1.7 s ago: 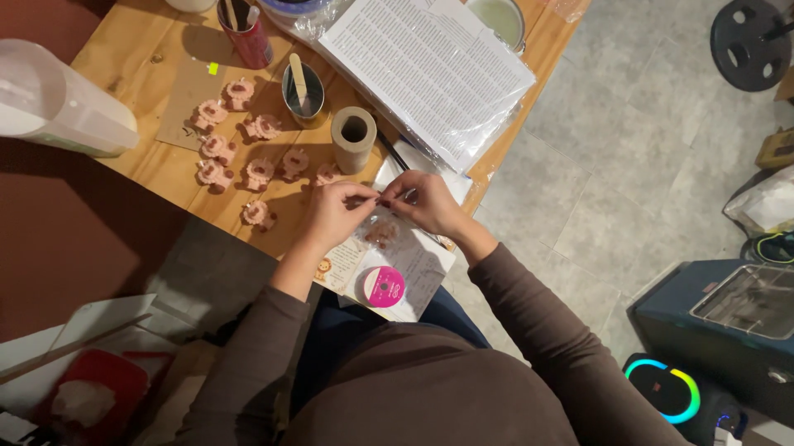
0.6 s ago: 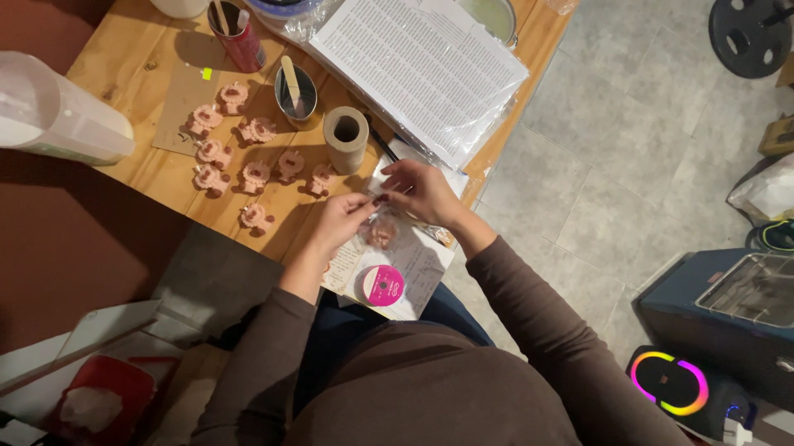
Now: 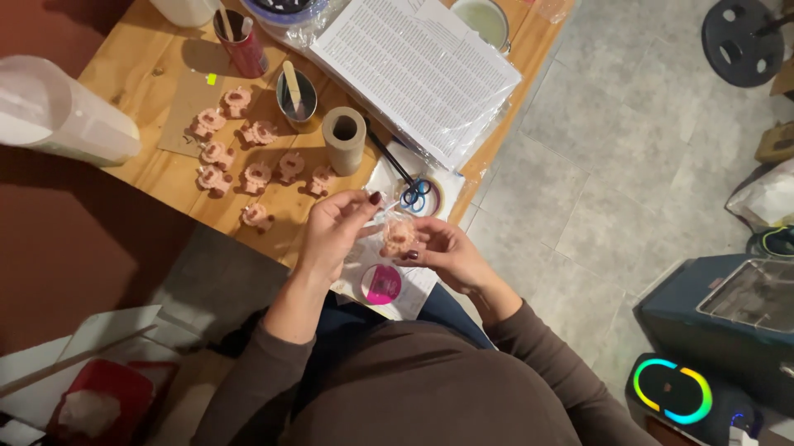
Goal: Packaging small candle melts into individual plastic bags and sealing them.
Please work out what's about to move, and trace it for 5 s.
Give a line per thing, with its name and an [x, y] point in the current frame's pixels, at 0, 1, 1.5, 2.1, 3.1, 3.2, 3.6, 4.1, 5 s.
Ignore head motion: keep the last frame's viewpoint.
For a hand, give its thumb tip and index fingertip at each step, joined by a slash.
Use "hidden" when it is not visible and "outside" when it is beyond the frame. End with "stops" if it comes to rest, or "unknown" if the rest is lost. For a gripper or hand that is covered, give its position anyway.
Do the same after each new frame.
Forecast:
pink candle melt in a clear bag: [398, 235] [375, 260] [198, 288] [119, 216] [118, 135] stops
translucent plastic measuring jug: [60, 114] [60, 114] [60, 114] [100, 46] [103, 26] stops
empty clear plastic bag: hidden hidden hidden hidden [361, 248] [389, 248] [404, 278] [369, 269] [371, 256]
left hand: [372, 202]/[378, 201] [383, 282]/[376, 243] [220, 291]/[205, 268] [139, 210]/[120, 203] [127, 207]/[120, 205] [179, 244]/[173, 239] [267, 283]/[264, 282] [332, 281]/[321, 263] [343, 278]/[342, 275]
right hand: [414, 252]/[400, 225] [403, 276]/[389, 246] [171, 201]/[181, 160] [127, 82]/[159, 76] [397, 250]/[391, 248] [433, 251]/[427, 248] [452, 274]/[448, 270] [399, 298]/[400, 264] [423, 268]/[414, 234]

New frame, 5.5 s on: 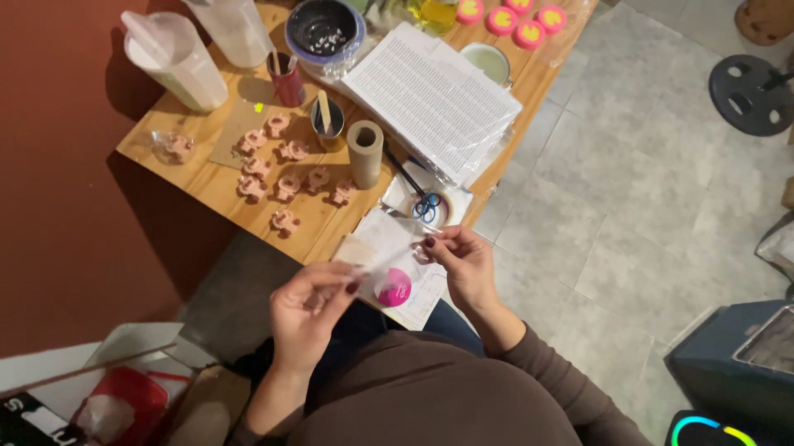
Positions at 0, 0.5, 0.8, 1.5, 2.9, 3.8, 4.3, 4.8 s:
empty clear plastic bag: [387, 258] [375, 289] [361, 268] [364, 189] [359, 138] [369, 145] [372, 137] [369, 158]
cardboard tube: [365, 152] [365, 152] [365, 152] [365, 152] [364, 157] [368, 163] [371, 157] [363, 173]
left hand: [347, 282]/[347, 274] [367, 237]/[385, 216] [360, 217]/[370, 208] [350, 157]/[348, 150] [350, 164]/[348, 142] [350, 187]/[355, 183] [350, 185]/[359, 178] [342, 187]/[346, 182]
right hand: [433, 244]/[432, 238] [396, 239]/[396, 201] [384, 216]/[382, 168] [383, 155]/[388, 135] [389, 159]/[379, 145] [382, 191]/[384, 151] [382, 187]/[391, 144] [379, 198]/[383, 158]

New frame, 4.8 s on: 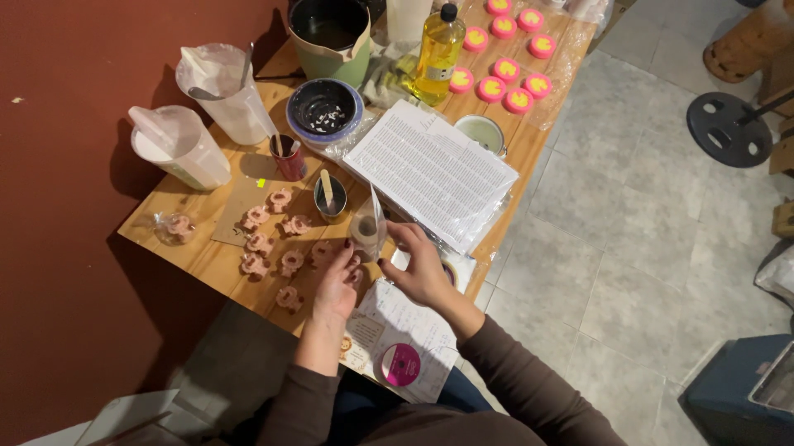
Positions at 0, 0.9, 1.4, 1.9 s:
right hand: [382, 261]/[385, 222] [375, 219]/[372, 209] [374, 210]/[374, 203] [370, 204]/[370, 199]

